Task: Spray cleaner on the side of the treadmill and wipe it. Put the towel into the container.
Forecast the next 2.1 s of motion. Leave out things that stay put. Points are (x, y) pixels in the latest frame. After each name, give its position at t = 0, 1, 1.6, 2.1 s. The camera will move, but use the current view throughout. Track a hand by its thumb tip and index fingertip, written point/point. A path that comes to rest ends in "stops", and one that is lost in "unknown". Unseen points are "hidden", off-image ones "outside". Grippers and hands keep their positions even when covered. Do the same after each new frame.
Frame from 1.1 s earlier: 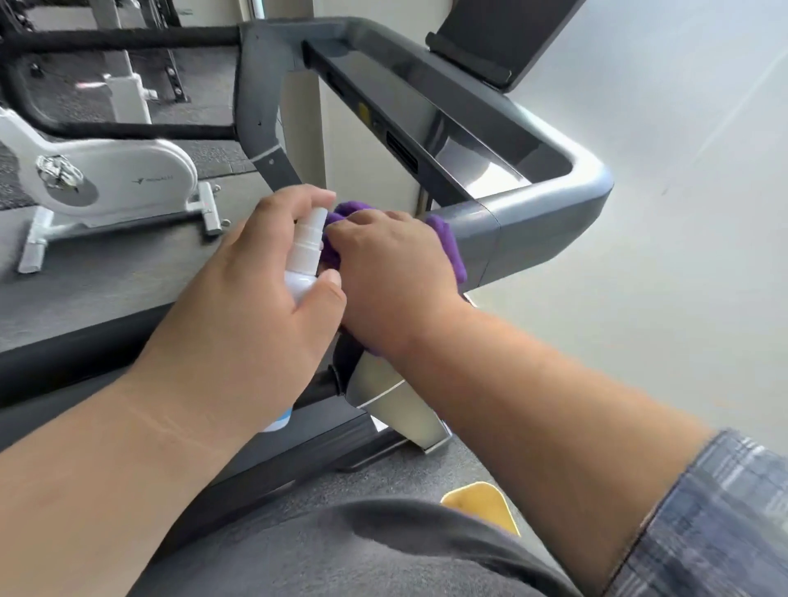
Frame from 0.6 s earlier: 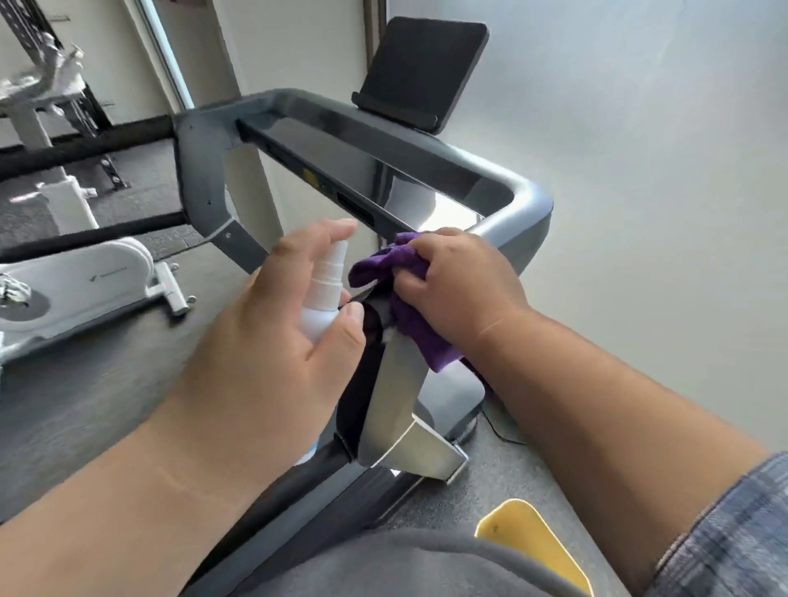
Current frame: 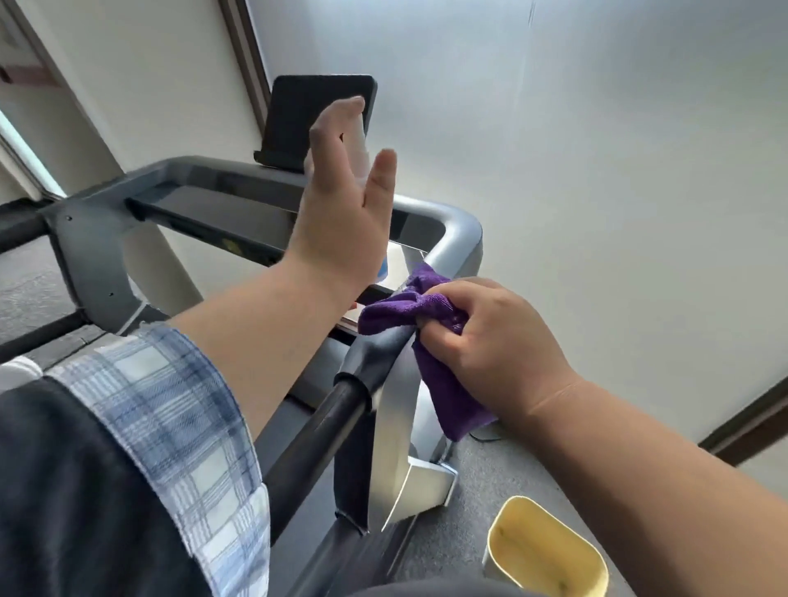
small spray bottle: (364, 197) (434, 249) hidden hidden
purple towel: (433, 345) (526, 340) outside (653, 544)
left hand: (383, 160)/(354, 116) (430, 185)/(385, 106) outside (656, 549)/(643, 514)
right hand: (423, 316)/(415, 308) (522, 295)/(517, 282) outside (683, 558)/(660, 525)

